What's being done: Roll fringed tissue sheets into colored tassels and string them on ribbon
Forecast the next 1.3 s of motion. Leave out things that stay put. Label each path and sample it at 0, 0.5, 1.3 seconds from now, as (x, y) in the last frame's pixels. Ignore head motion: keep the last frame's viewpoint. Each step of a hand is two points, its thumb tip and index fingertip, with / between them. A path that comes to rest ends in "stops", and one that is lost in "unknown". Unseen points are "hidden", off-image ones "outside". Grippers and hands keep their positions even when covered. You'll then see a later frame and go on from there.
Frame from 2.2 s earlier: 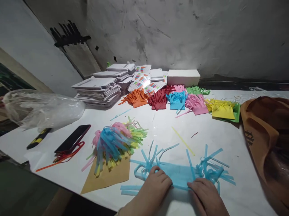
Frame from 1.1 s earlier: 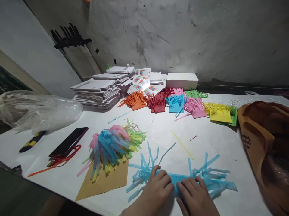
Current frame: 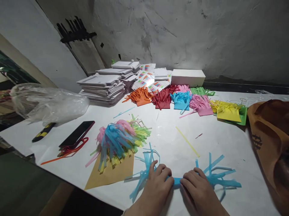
left hand: (171, 181)/(172, 183) (167, 185)/(170, 191) (172, 185)/(173, 190)
right hand: (182, 182)/(179, 186) (196, 185)/(193, 187) (181, 186)/(179, 190)

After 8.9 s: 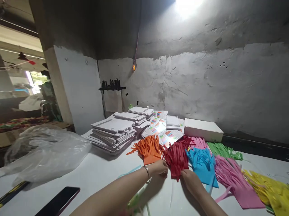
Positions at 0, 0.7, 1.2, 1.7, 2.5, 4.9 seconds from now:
red fringed tissue sheet: (175, 163) (175, 160) (175, 163) (177, 164) (183, 165) hidden
left hand: (173, 166)/(172, 166) (177, 170)/(177, 171) (176, 169)/(176, 170) (178, 171)/(177, 168) (179, 172)/(179, 167) unknown
right hand: (177, 177)/(179, 176) (174, 172)/(172, 168) (176, 177)/(176, 174) (179, 178)/(179, 177) (188, 180)/(184, 178) unknown

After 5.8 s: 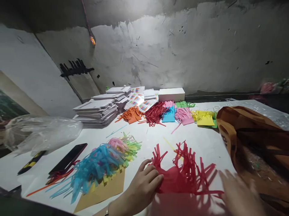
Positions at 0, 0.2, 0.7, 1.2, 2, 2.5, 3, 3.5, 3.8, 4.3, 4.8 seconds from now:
red fringed tissue sheet: (176, 179) (178, 180) (189, 170) (171, 192) (175, 192) (172, 190) (170, 190) (172, 180) (171, 178) (171, 179) (163, 178)
left hand: (157, 177)/(164, 179) (161, 179)/(169, 179) (166, 165)/(174, 162) (139, 193)/(150, 175) (164, 207)/(168, 201) (163, 207)/(167, 206) (161, 202)/(165, 204) (161, 178)/(159, 186) (161, 175)/(159, 182) (168, 192)/(166, 191) (128, 179)/(137, 171)
right hand: (224, 187)/(214, 172) (202, 197)/(195, 172) (205, 174)/(198, 162) (179, 204)/(173, 189) unknown

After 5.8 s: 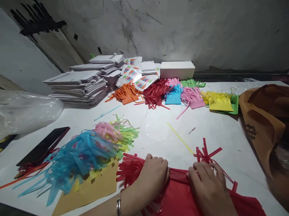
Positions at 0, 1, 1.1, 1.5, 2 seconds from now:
red fringed tissue sheet: (179, 176) (178, 182) (177, 181) (174, 181) (178, 184)
left hand: (167, 166)/(164, 172) (164, 180)/(164, 188) (164, 180)/(164, 186) (168, 185)/(169, 188) (168, 183)/(169, 188)
right hand: (194, 176)/(187, 173) (193, 176)/(190, 181) (191, 172)/(191, 181) (186, 184)/(178, 187) (192, 184)/(183, 187)

